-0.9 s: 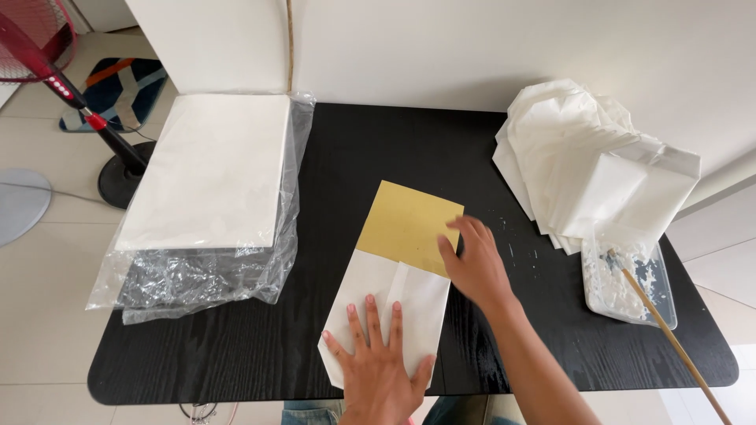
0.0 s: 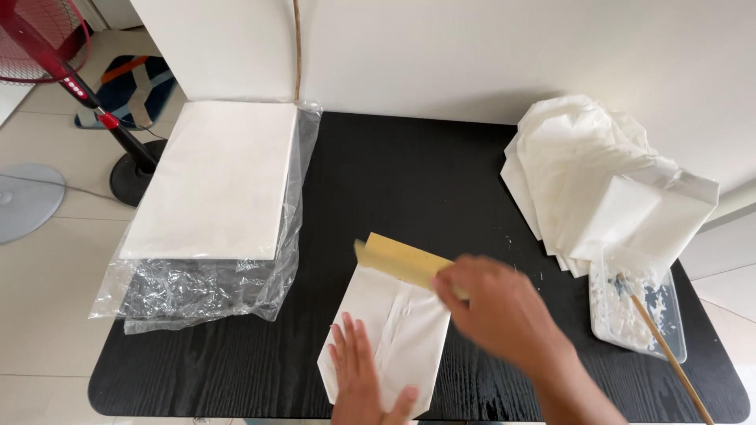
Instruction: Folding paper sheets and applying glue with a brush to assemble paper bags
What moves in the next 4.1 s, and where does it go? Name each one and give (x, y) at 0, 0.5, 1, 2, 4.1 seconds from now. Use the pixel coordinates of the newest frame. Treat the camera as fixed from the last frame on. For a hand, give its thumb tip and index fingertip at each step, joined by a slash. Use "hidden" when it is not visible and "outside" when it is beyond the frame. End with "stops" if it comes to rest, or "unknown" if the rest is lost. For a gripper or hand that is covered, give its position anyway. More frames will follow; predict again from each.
yellow cardboard template: (405, 262) (392, 310) (396, 324) (434, 296) (406, 297)
white paper bag: (390, 333) (390, 333) (386, 343) (379, 364) (288, 323)
left hand: (417, 388)/(357, 323) (320, 405)/(289, 347) (413, 380)/(379, 322) (345, 387)/(340, 402) (259, 374)/(255, 384)
right hand: (439, 281)/(441, 289) (401, 390)/(391, 353) (417, 353)/(415, 324) (469, 206)/(502, 239) (431, 230)/(434, 226)

